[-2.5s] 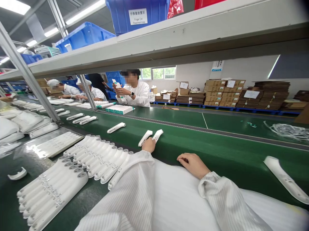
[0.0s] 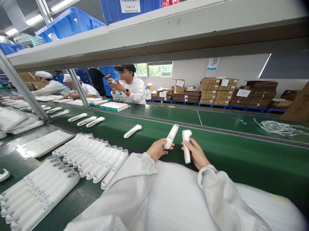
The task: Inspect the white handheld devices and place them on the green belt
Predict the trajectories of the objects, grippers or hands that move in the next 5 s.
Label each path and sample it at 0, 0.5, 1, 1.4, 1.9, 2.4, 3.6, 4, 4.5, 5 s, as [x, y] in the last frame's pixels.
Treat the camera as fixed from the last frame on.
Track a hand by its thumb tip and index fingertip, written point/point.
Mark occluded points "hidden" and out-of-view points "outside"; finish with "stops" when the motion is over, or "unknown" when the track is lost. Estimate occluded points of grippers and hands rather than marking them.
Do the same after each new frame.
white handheld device: [186, 146] [189, 148] [257, 168] stops
white handheld device: [171, 136] [178, 137] [184, 139] [183, 144] [183, 145] [186, 149] [289, 173] stops
white handheld device: [132, 131] [132, 131] [132, 131] [132, 131] [160, 137] [176, 138] [181, 145] [183, 146] [185, 149] [192, 150]
left hand: [168, 140]/[171, 141] [178, 148]/[180, 140] [183, 158]/[180, 138] [165, 139]/[165, 131] [156, 137]/[159, 140] [176, 146]/[178, 141] [176, 141]/[177, 142] [175, 144]/[175, 143] [176, 148]/[177, 146] [174, 149]/[176, 148]
right hand: [185, 140]/[183, 139] [187, 150]/[189, 142] [184, 140]/[183, 139] [187, 140]/[181, 138] [185, 140]/[181, 139] [185, 150]/[187, 143] [186, 141]/[180, 139] [182, 143]/[182, 139] [187, 149]/[185, 142] [179, 148]/[175, 147]

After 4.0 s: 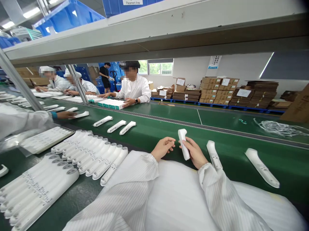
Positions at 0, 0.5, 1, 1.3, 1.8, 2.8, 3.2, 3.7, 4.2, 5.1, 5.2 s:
white handheld device: [184, 144] [186, 148] [296, 171] stops
white handheld device: [127, 128] [127, 128] [127, 128] [127, 128] [148, 131] [185, 136] [185, 142] [185, 145] [191, 146] [206, 149] [206, 149]
white handheld device: [116, 126] [116, 126] [116, 126] [116, 126] [116, 126] [116, 126] [116, 126] [167, 135] [178, 136] [181, 138] [184, 138]
left hand: [175, 142]/[175, 142] [176, 146]/[176, 145] [174, 147]/[176, 146] [169, 144]/[172, 143] [148, 137]/[148, 136] [182, 154]/[180, 140] [165, 138]/[162, 131] [163, 137]/[166, 138] [176, 143]/[178, 138] [181, 151]/[182, 137] [184, 155]/[181, 136]
right hand: [182, 141]/[183, 138] [187, 148]/[185, 140] [179, 147]/[175, 146] [179, 147]/[175, 147] [178, 147]/[175, 148] [185, 138]/[185, 136] [189, 137]/[181, 136] [182, 141]/[181, 140] [186, 146]/[191, 141] [187, 138]/[183, 136] [186, 138]/[183, 138]

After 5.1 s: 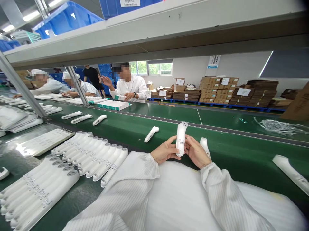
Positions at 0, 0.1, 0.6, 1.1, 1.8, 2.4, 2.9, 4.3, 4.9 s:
white handheld device: [181, 138] [184, 138] [186, 143] [186, 147] [218, 153] [284, 166] stops
white handheld device: [151, 133] [151, 133] [160, 133] [172, 135] [181, 135] [184, 142] [185, 144] [207, 155] [207, 155]
left hand: [181, 151]/[182, 137] [184, 155]/[181, 136] [160, 142]/[162, 140] [169, 142]/[170, 136] [180, 150]/[179, 139] [173, 138]/[174, 139] [174, 145]/[176, 143] [174, 149]/[178, 149] [167, 145]/[169, 141]
right hand: [187, 138]/[183, 136] [186, 138]/[184, 138] [189, 138]/[183, 135] [181, 144]/[186, 139] [186, 138]/[186, 137] [188, 138]/[182, 135] [185, 139]/[183, 139] [176, 154]/[173, 158] [175, 153]/[172, 155]

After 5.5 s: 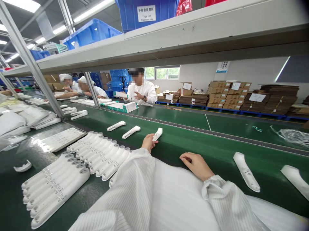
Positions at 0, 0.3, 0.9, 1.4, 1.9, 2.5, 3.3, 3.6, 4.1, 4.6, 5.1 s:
white handheld device: [157, 134] [174, 136] [194, 141] [194, 142] [198, 147] [195, 150] [203, 152] stops
white handheld device: [131, 132] [131, 132] [131, 132] [131, 132] [131, 132] [172, 138] [186, 146] [188, 149] [190, 151] [192, 153] [200, 154]
white handheld device: [116, 126] [116, 126] [116, 126] [116, 126] [116, 126] [116, 126] [116, 126] [116, 126] [147, 140] [159, 142] [181, 138]
left hand: [155, 138]/[157, 136] [172, 146]/[175, 140] [188, 153]/[191, 145] [191, 157]/[191, 143] [168, 140]/[168, 132] [169, 139]/[172, 140] [189, 161]/[186, 144] [192, 160]/[187, 145] [154, 146]/[152, 140] [171, 144]/[174, 143] [182, 147]/[184, 140]
right hand: [183, 158]/[179, 160] [184, 154]/[182, 152] [193, 144]/[190, 141] [196, 144]/[192, 141] [199, 142]/[190, 140] [192, 146]/[192, 143] [190, 148]/[191, 145] [191, 148]/[189, 146] unknown

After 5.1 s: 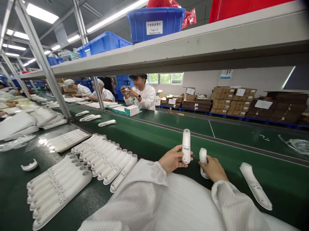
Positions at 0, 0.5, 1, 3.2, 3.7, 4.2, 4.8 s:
white handheld device: [204, 162] [212, 157] [212, 157] hidden hidden hidden hidden
white handheld device: [186, 146] [194, 149] [198, 151] hidden hidden hidden [255, 195]
left hand: [185, 153]/[187, 146] [191, 160]/[193, 148] [192, 162]/[195, 148] [185, 163]/[186, 159] [186, 163]/[187, 160] stops
right hand: [200, 161]/[204, 158] [197, 150]/[194, 148] [198, 152]/[195, 147] unknown

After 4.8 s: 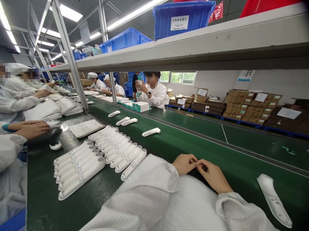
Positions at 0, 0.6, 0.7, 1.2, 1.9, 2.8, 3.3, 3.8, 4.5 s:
white handheld device: [151, 132] [151, 132] [151, 132] [151, 132] [202, 145] [209, 150] [212, 157] [215, 159] [217, 163]
white handheld device: [129, 121] [129, 121] [129, 121] [129, 121] [129, 121] [129, 121] [129, 121] [169, 134] [228, 146]
left hand: [197, 164]/[198, 163] [196, 165]/[198, 164] [197, 166]/[199, 165] [161, 137]/[158, 131] [199, 153]/[200, 151] [207, 162]/[209, 151] [198, 153]/[195, 142] [162, 140]/[162, 139] [200, 156]/[203, 149]
right hand: [198, 167]/[197, 168] [202, 168]/[198, 167] [201, 167]/[198, 168] [200, 165]/[198, 164] [209, 152]/[204, 150] [213, 153]/[208, 147] [215, 150]/[207, 148] [218, 152]/[207, 148] [209, 158]/[217, 153]

